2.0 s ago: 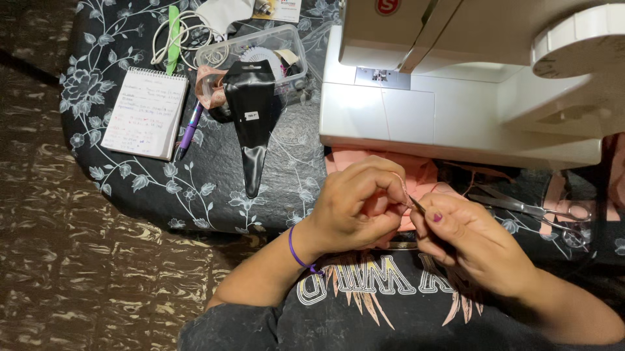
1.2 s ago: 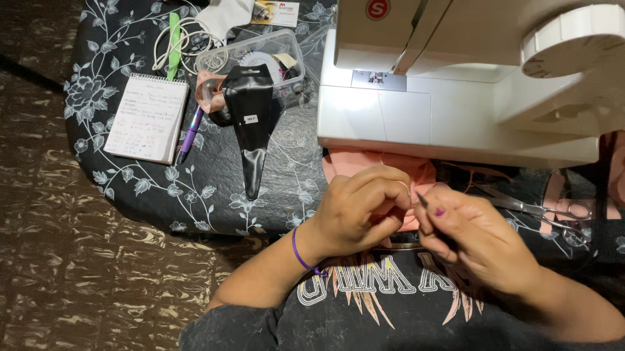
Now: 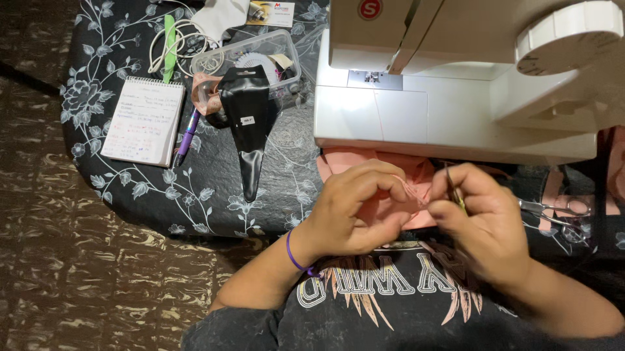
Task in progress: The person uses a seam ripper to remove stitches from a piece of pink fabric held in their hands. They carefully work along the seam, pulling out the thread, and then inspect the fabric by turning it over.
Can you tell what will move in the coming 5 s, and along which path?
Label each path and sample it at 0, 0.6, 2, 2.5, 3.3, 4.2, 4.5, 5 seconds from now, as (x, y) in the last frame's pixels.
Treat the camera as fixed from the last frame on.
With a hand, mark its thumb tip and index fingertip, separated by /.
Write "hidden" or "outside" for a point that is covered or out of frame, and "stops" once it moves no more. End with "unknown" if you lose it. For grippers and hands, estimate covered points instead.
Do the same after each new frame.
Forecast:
pink fabric: (393, 191) (399, 199) (379, 192) (374, 197) (373, 190) stops
small thread snips with yellow-green handle: (456, 194) (449, 193) (438, 187) (447, 189) (404, 209) (397, 198) (398, 199) (399, 202)
left hand: (409, 213)/(404, 201) (392, 185)/(375, 186) (397, 204)/(393, 175) (354, 167)/(343, 161) (380, 178)/(363, 169) (368, 187)/(373, 181) (368, 192)/(374, 182) (378, 190)/(373, 185)
right hand: (433, 201)/(435, 198) (426, 181)/(419, 178) (413, 187)/(409, 184) (408, 184)/(410, 180) (409, 221)/(389, 216) (405, 194)/(391, 222) (406, 194)/(391, 222) (407, 199)/(395, 227)

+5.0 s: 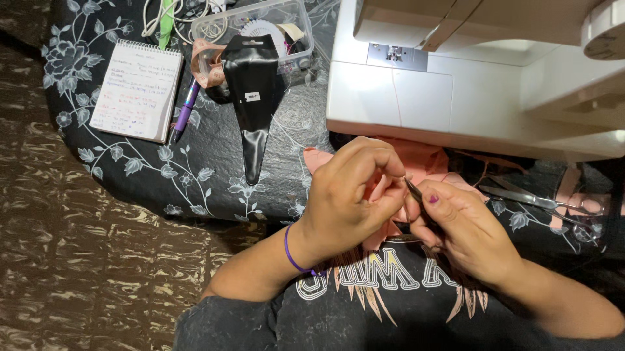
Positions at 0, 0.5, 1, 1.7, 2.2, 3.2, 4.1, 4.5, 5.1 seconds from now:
left hand: (397, 182)/(395, 176) (394, 186)/(400, 183) (396, 184)/(399, 179) (397, 189)/(403, 184) (410, 186)/(397, 187) (402, 184)/(400, 187) (399, 189)/(403, 188) (405, 192)/(402, 192) (410, 189)/(401, 191)
right hand: (429, 194)/(411, 222) (432, 188)/(417, 222) (431, 192)/(414, 223) (434, 191)/(415, 223) (436, 195)/(428, 233) (434, 196)/(422, 226) stops

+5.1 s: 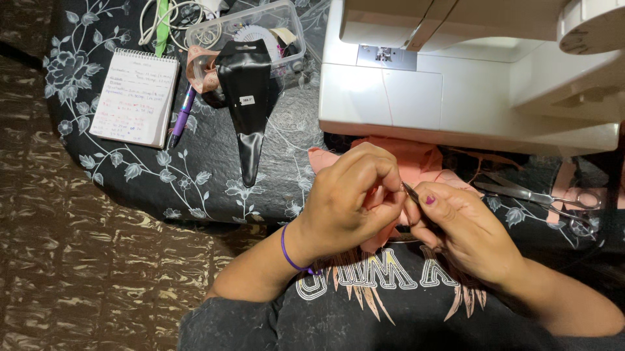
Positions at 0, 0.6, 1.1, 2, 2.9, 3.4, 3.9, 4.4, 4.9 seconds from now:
left hand: (400, 186)/(391, 188) (398, 190)/(392, 191) (395, 190)/(396, 191) (398, 189)/(392, 193) (396, 192)/(390, 195) (390, 197)/(393, 198) (402, 195)/(392, 197) (390, 178)/(373, 178) (387, 167)/(364, 165)
right hand: (428, 196)/(414, 221) (427, 196)/(413, 222) (428, 193)/(417, 222) (426, 193)/(410, 225) (425, 194)/(411, 228) (427, 195)/(412, 228) (425, 195)/(419, 231) (428, 202)/(410, 225) (399, 213)/(404, 159)

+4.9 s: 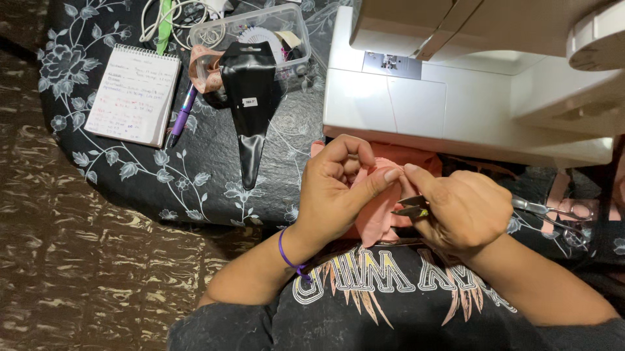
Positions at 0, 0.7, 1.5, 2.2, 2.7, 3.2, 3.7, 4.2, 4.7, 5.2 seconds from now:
small thread snips with yellow-green handle: (415, 207) (443, 170) (427, 186) (432, 175) (441, 183) (426, 198) (412, 203) (409, 203) (441, 207) (437, 189)
left hand: (393, 172)/(370, 169) (393, 177)/(372, 173) (391, 174)/(377, 175) (394, 177)/(375, 184) (383, 170)/(387, 162) (375, 164)/(386, 158) (385, 171)/(385, 159) (388, 176)/(388, 162) (390, 178)/(390, 164) (404, 189)/(396, 189)
right hand: (403, 219)/(409, 165) (414, 170)/(407, 175) (414, 187)/(410, 166) (416, 178)/(407, 171) (401, 173)/(401, 160) (408, 189)/(406, 176) (393, 215)/(397, 160) (395, 221)/(400, 171) (430, 199)/(425, 187) (407, 202)/(401, 166)

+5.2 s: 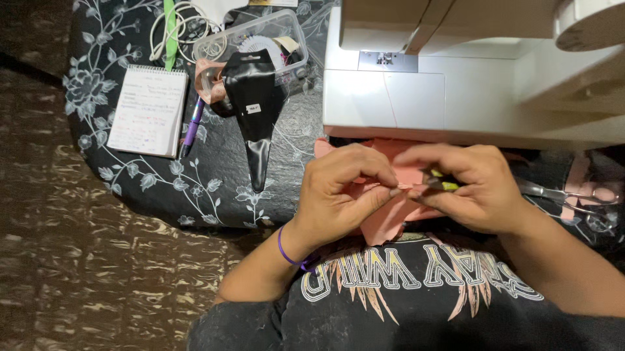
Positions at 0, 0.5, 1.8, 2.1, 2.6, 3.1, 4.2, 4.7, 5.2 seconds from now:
pink fabric: (398, 187) (398, 185) (397, 167) stops
small thread snips with yellow-green handle: (439, 181) (426, 204) (423, 188) (423, 186) (424, 185) (447, 187) (426, 189) stops
left hand: (401, 185)/(393, 184) (382, 164)/(373, 152) (403, 176)/(406, 154) (404, 176)/(406, 156) (407, 180)/(411, 160) (405, 181)/(410, 155) (407, 170)/(412, 157) stops
right hand: (411, 196)/(402, 161) (421, 216)/(424, 181) (435, 181)/(424, 218) (434, 180)/(422, 216) (437, 183)/(421, 213) (462, 184)/(443, 212) (438, 183)/(435, 222) (438, 184)/(432, 220) (436, 184)/(429, 219)

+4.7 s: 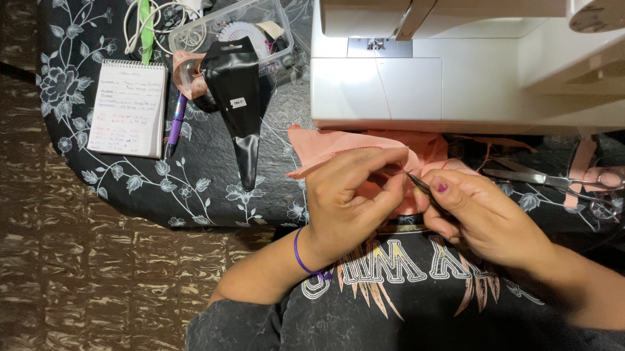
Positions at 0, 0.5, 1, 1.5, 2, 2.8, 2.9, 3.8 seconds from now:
left hand: (401, 166)/(407, 157) (399, 171)/(407, 160) (399, 173)/(403, 158) (397, 173)/(405, 158) (400, 175)/(407, 162) stops

